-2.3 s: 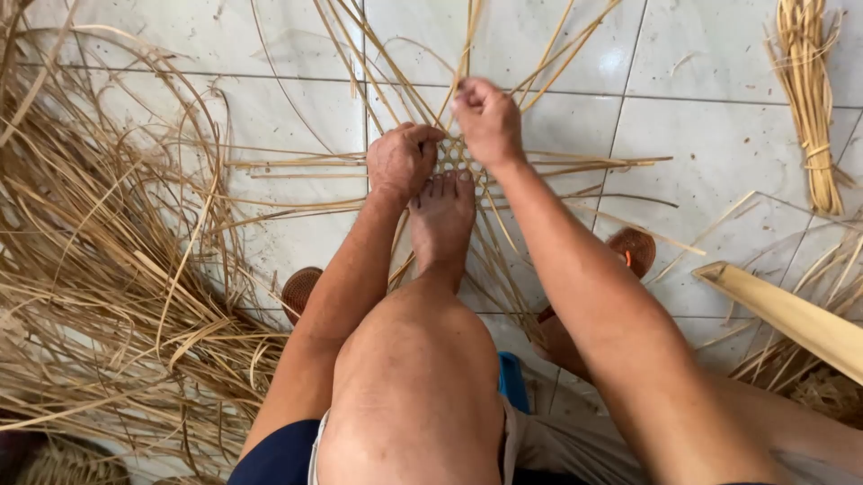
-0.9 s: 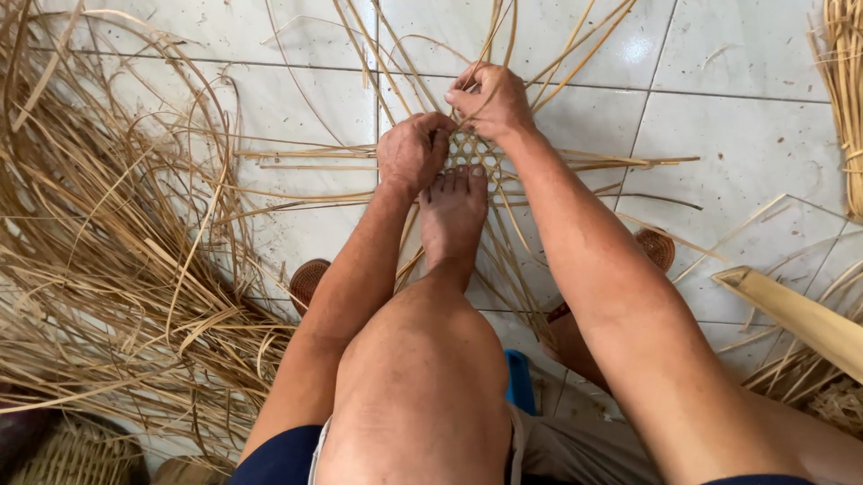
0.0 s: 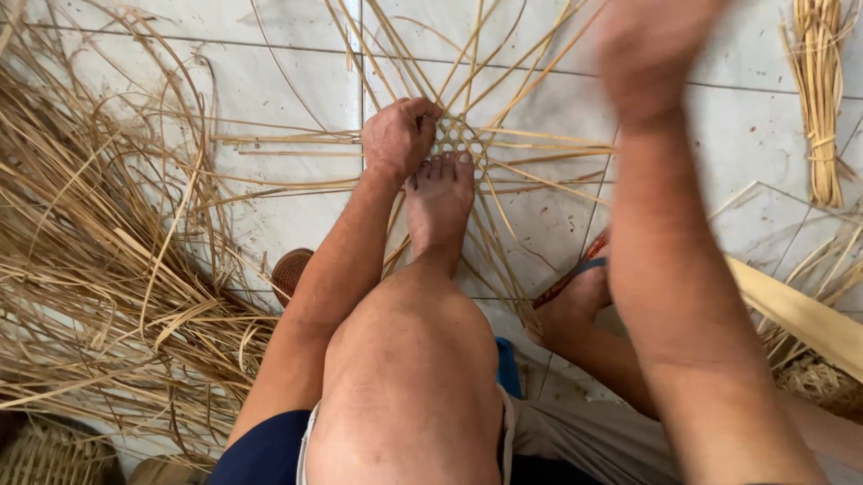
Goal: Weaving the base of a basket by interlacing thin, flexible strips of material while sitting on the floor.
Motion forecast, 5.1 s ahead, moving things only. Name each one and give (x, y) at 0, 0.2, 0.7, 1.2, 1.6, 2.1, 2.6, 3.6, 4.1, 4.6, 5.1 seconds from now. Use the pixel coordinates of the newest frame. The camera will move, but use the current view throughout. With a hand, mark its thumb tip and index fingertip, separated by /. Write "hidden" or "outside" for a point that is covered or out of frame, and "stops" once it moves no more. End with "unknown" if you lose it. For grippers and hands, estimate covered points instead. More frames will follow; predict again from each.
left hand: (433, 118)/(438, 117) (423, 115)/(420, 121) (422, 117)/(422, 121) (417, 121)/(420, 122) (411, 97)/(410, 107) (417, 160)/(408, 130) (408, 115)/(413, 108) (441, 86)/(415, 84) (428, 97)/(414, 89) (425, 108)/(407, 132) (371, 203)/(357, 211)
right hand: (433, 80)/(425, 72) (433, 119)/(410, 101) (471, 132)/(442, 110) (469, 144)/(442, 116) (457, 151)/(442, 116) (459, 154)/(442, 116) (460, 158)/(441, 121) (454, 153)/(444, 116) (455, 157)/(444, 119) (458, 150)/(443, 114) (463, 155)/(442, 116)

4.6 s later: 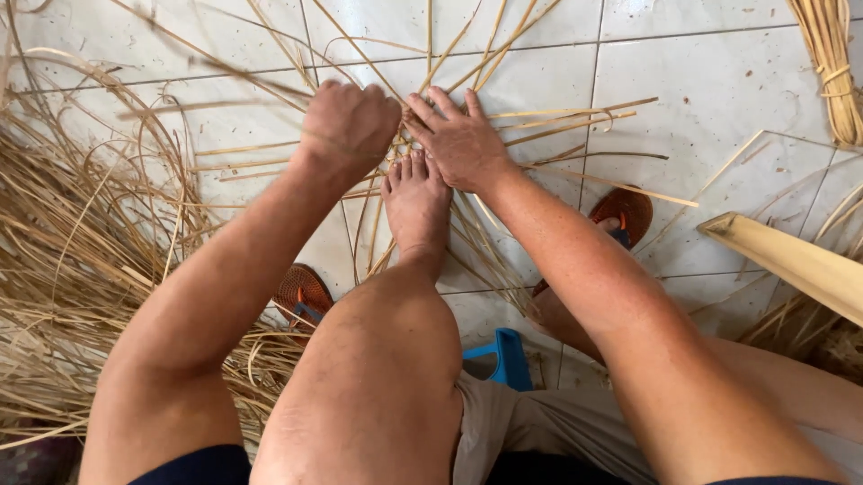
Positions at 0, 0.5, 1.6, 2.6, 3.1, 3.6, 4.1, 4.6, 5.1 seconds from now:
left hand: (378, 113)/(364, 140) (335, 215)/(326, 224) (375, 125)/(369, 129) (379, 129)/(388, 119) (375, 126)/(391, 121) (374, 128)/(389, 122) (376, 129)/(378, 131) (376, 134)/(376, 141) (372, 120)/(372, 122)
right hand: (424, 148)/(404, 114) (432, 152)/(405, 115) (435, 162)/(404, 120) (442, 155)/(406, 118) (418, 99)/(404, 69) (376, 98)/(393, 50) (354, 106)/(370, 71) (320, 101)/(355, 76) (366, 88)/(369, 89)

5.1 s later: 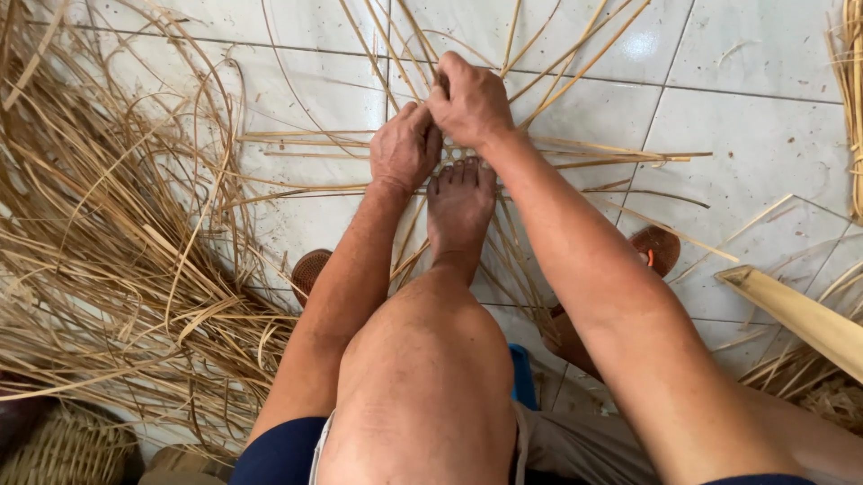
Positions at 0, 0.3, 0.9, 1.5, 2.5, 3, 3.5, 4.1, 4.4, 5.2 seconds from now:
woven basket base with radiating strips: (461, 150) (465, 148) (461, 154) (463, 151) (497, 135) (509, 93) (523, 46) (472, 118) (461, 136) (474, 140)
left hand: (438, 118)/(433, 120) (443, 116)/(452, 113) (437, 124)/(446, 123) (431, 123)/(437, 124) (472, 100)/(462, 103) unknown
right hand: (439, 85)/(442, 86) (444, 94)/(444, 94) (466, 146)/(463, 149) (485, 131)/(451, 113) (504, 93)/(514, 79) unknown

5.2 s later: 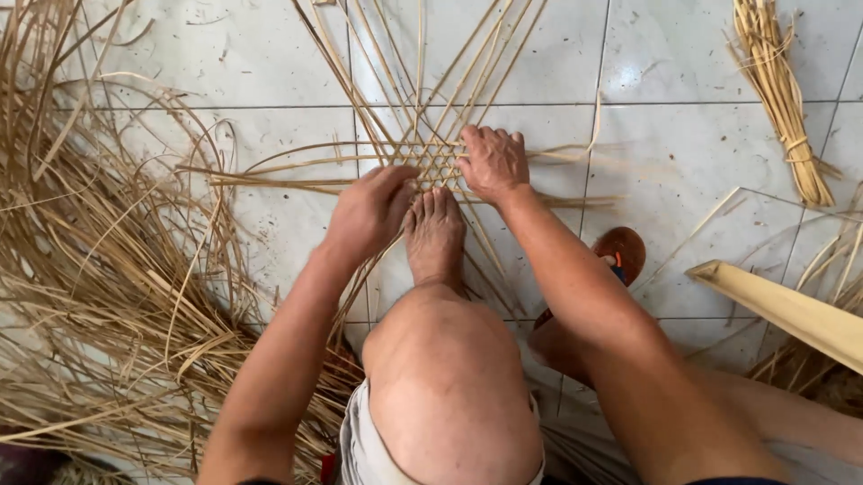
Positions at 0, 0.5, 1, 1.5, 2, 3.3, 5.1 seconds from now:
left hand: (413, 195)/(414, 177) (439, 134)/(432, 124) (434, 128)/(430, 130) (441, 113)/(436, 119) (464, 109)/(460, 95) (469, 118)/(466, 114) unknown
right hand: (457, 161)/(464, 140) (462, 168)/(455, 138) (464, 165)/(455, 143) (455, 180)/(448, 140) (457, 183)/(449, 144) (459, 181)/(450, 155) (453, 181)/(447, 144)

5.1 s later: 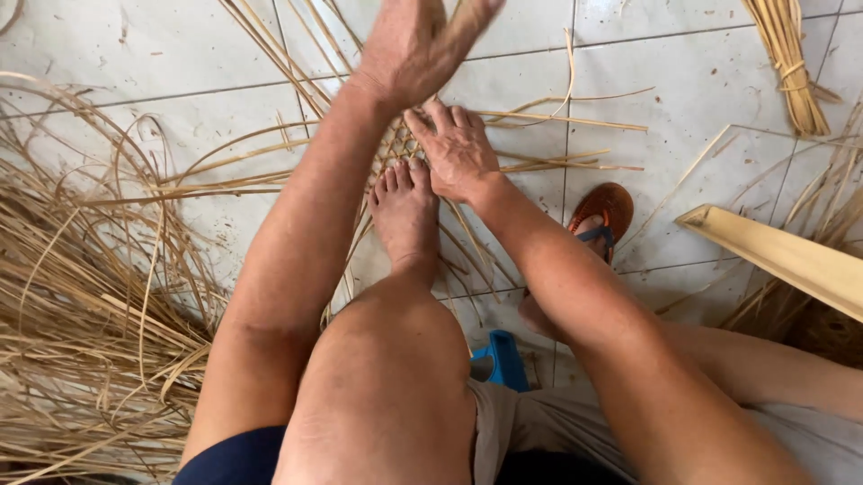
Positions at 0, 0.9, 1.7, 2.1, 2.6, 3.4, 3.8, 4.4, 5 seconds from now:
right hand: (423, 161)/(412, 120) (434, 165)/(412, 116) (436, 150)/(409, 101) (431, 96)/(408, 87) (400, 91)/(406, 93) (427, 93)/(422, 100) (418, 92)/(413, 99) (419, 105)/(402, 101) (427, 100)/(412, 106)

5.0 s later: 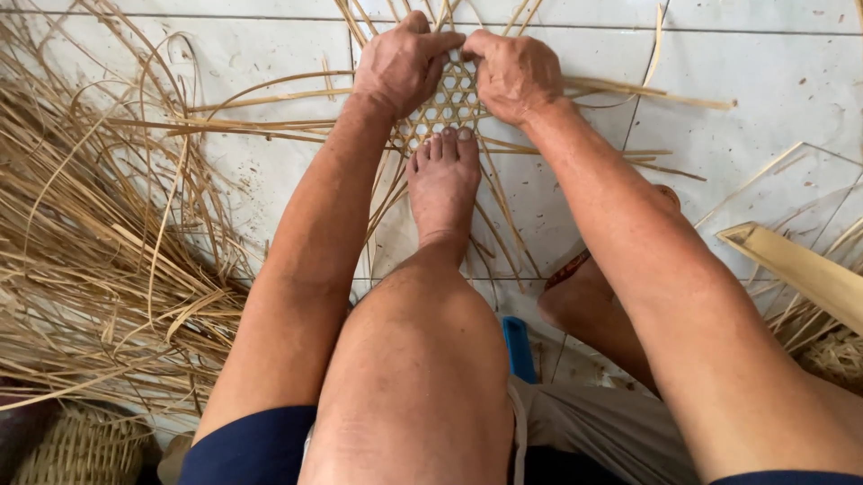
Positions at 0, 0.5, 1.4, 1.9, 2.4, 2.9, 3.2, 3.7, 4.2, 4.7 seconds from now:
left hand: (445, 48)/(461, 37) (438, 50)/(458, 35) (406, 26)/(402, 1) (411, 66)/(407, 33) (442, 56)/(442, 41) (428, 35)/(420, 17) (434, 56)/(417, 50) (384, 123)/(354, 131) outside (424, 57)/(418, 45)
right hand: (488, 61)/(470, 66) (476, 97)/(460, 63) (476, 118)/(453, 64) (501, 111)/(449, 63) (496, 123)/(453, 65) (483, 128)/(453, 65) (493, 115)/(455, 66) (497, 109)/(454, 61) (497, 111)/(451, 62) (495, 113)/(449, 68)

